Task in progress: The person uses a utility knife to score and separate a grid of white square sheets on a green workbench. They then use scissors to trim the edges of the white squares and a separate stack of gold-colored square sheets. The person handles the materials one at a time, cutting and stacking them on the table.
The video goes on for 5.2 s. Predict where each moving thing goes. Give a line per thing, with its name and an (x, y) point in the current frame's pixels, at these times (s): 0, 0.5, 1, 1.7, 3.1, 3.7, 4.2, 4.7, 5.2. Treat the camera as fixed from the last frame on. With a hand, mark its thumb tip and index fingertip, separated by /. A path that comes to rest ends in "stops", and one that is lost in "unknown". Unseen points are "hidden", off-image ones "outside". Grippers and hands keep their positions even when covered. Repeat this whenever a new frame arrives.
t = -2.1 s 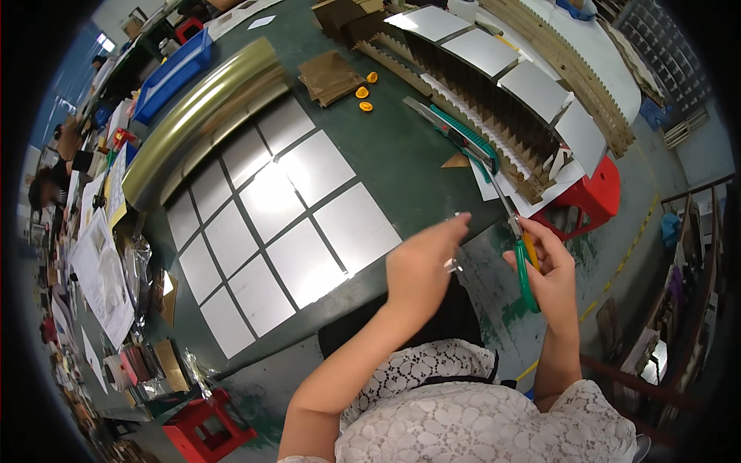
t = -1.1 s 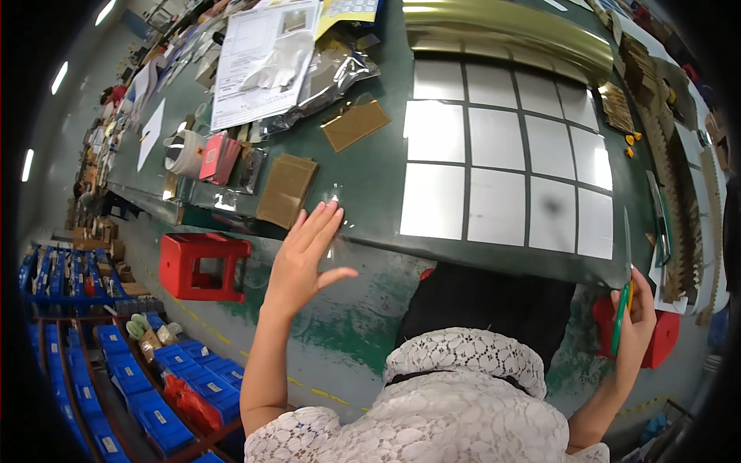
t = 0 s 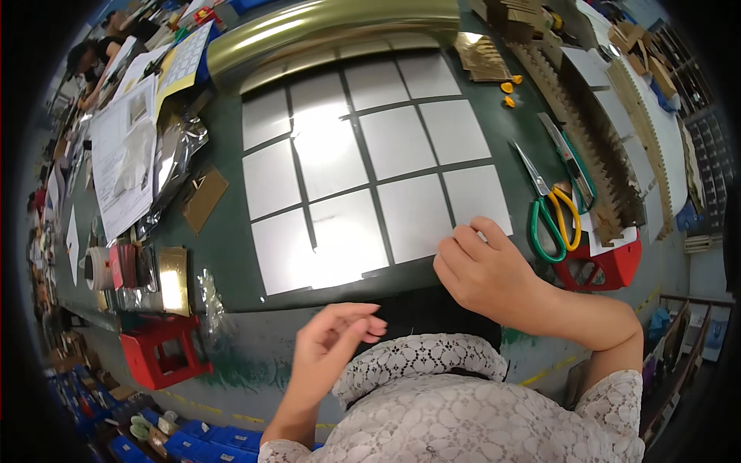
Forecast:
teal utility knife: (571, 164) (571, 164) (563, 150) (356, 166) (271, 203) (267, 206) (280, 201) (301, 196) (316, 191)
strip of white square sheets: (382, 228) (386, 224) (387, 229) (385, 232) (369, 237) (362, 238) (359, 239) (357, 237) (356, 233)
left hand: (364, 321)/(372, 308) (354, 289)/(379, 262) (240, 273)/(260, 255) (272, 226)/(274, 219) (273, 224)/(272, 209) (271, 223)/(269, 209) (272, 225)/(269, 207) (268, 225)/(267, 207) (266, 226)/(264, 207)
right hand: (462, 272)/(463, 265) (471, 264)/(468, 249) (565, 164)/(574, 153) (384, 173)/(346, 145) (314, 194)/(269, 184) (310, 196)/(268, 187) (324, 191)/(283, 181) (354, 182)/(304, 178) (370, 177)/(321, 172)

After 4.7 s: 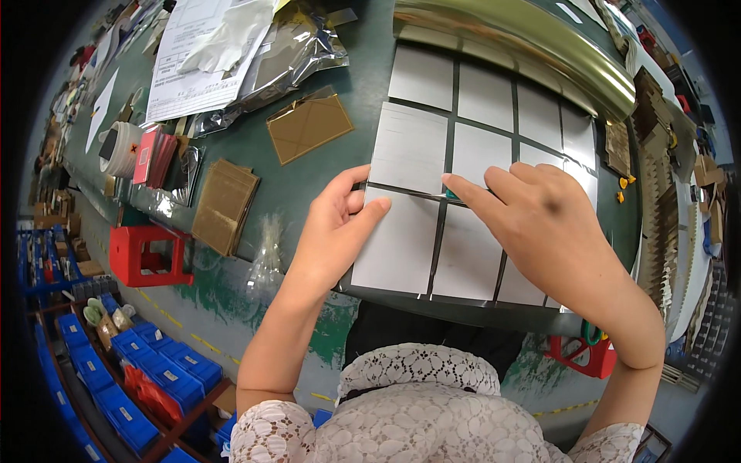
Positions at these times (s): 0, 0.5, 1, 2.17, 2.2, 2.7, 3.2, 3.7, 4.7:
teal utility knife: (453, 196) (472, 199) (485, 203) (527, 213) (527, 214) (527, 213) (527, 213) (526, 212) (555, 218)
strip of white square sheets: (475, 259) (479, 256) (481, 255) (491, 256) (491, 256) (495, 255) (490, 256) (479, 255) (485, 258)
left hand: (388, 201)/(383, 175) (385, 201)/(380, 175) (387, 201)/(382, 174) (352, 221)/(364, 208) (347, 233)/(364, 219) (395, 284)/(401, 260) (447, 295)/(463, 273) (519, 274)/(538, 275) (522, 279)/(541, 281)
right hand: (513, 215)/(470, 182) (530, 219)/(491, 188) (539, 224)/(504, 191) (574, 234)/(547, 208) (573, 234)/(546, 208) (572, 231)/(548, 208) (573, 233)/(546, 207) (569, 235)/(548, 206) (594, 237)/(578, 219)

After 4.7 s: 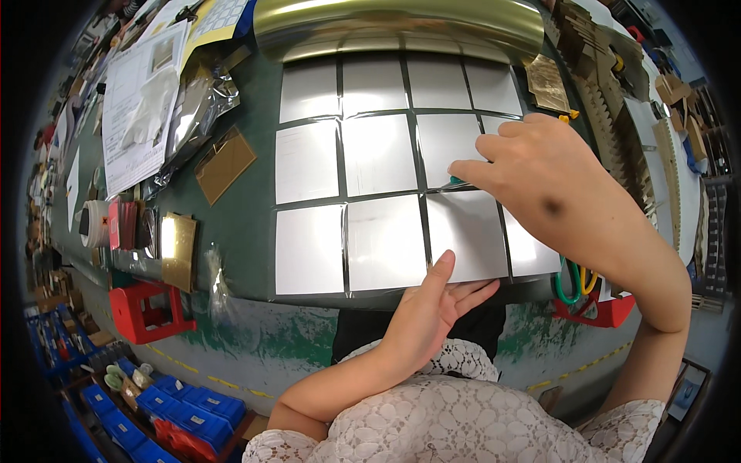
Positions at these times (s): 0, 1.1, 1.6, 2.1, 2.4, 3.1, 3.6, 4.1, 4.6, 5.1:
green and yellow scissors: (573, 278) (573, 278) (573, 278) (573, 278) (573, 278) (573, 278) (572, 244) (508, 350) (460, 358) (453, 355)
teal utility knife: (457, 181) (599, 176) (552, 311) (564, 326) (603, 296) (580, 155) (599, 191) stops
strip of white square sheets: (417, 241) (421, 242) (407, 252) (421, 269) (425, 268) (418, 252) (414, 250) stops
white and gold mirror square: hidden hidden hidden hidden (309, 283) (387, 346) (385, 348) (378, 348) (365, 345) (362, 346)
left hand: (448, 253)/(481, 250) (445, 258)/(473, 261) (434, 277)/(466, 272) (367, 300)/(394, 286) (296, 303)/(299, 283) (363, 344)/(370, 329) (368, 326)/(379, 316) (366, 327)/(368, 318) (351, 327)/(356, 322) (350, 328)/(357, 319)
right hand: (517, 187)/(492, 173) (622, 188)/(606, 172) (551, 297)/(544, 299) (541, 318)/(560, 313) (571, 291)/(589, 285) (577, 163)/(584, 154) (574, 268)/(586, 237) (507, 376)/(505, 340) (457, 395)/(447, 352) (453, 396)/(443, 348)

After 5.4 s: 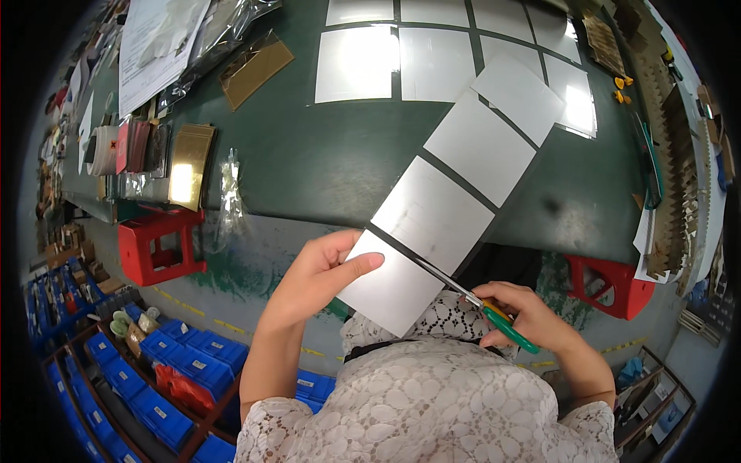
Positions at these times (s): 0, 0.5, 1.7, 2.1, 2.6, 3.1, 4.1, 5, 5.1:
green and yellow scissors: (480, 304) (444, 291) (562, 312) (633, 316) (630, 296) (584, 321) (587, 319) (606, 305) (607, 301)
strip of white square sheets: (459, 182) (440, 175) (454, 137) stops
white and gold mirror square: (389, 282) (365, 280) (464, 245) (577, 294) (561, 282) (565, 237) (559, 245) (533, 324) (542, 316)
left hand: (381, 260)/(387, 251) (356, 254)/(367, 243) (442, 245)/(438, 209) (555, 308)/(579, 302) (540, 286)/(543, 277) (552, 233)/(551, 225) (547, 241)/(545, 235) (523, 312)/(530, 299) (534, 300)/(542, 283)
right hand: (477, 351)/(472, 298) (440, 332)/(432, 285) (549, 350)/(525, 283) (613, 327)/(600, 278) (584, 299)/(605, 263) (540, 354)/(559, 303) (541, 353)/(561, 299) (572, 323)/(569, 290) (569, 319)/(575, 283)

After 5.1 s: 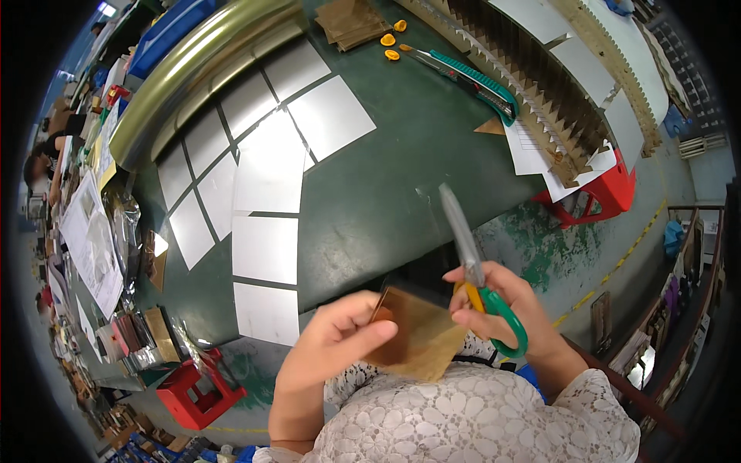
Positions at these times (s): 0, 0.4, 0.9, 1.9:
green and yellow scissors: (477, 284) (490, 287) (473, 314) (473, 308)
white and gold mirror square: (415, 333) (387, 266) (365, 240) (381, 242)
left hand: (384, 329)/(401, 302) (375, 289)/(385, 260) (363, 266)/(367, 244) (382, 272)/(379, 240)
right hand: (459, 317)/(453, 274) (464, 325)/(464, 266) (452, 366)/(449, 297) (450, 358)/(450, 297)

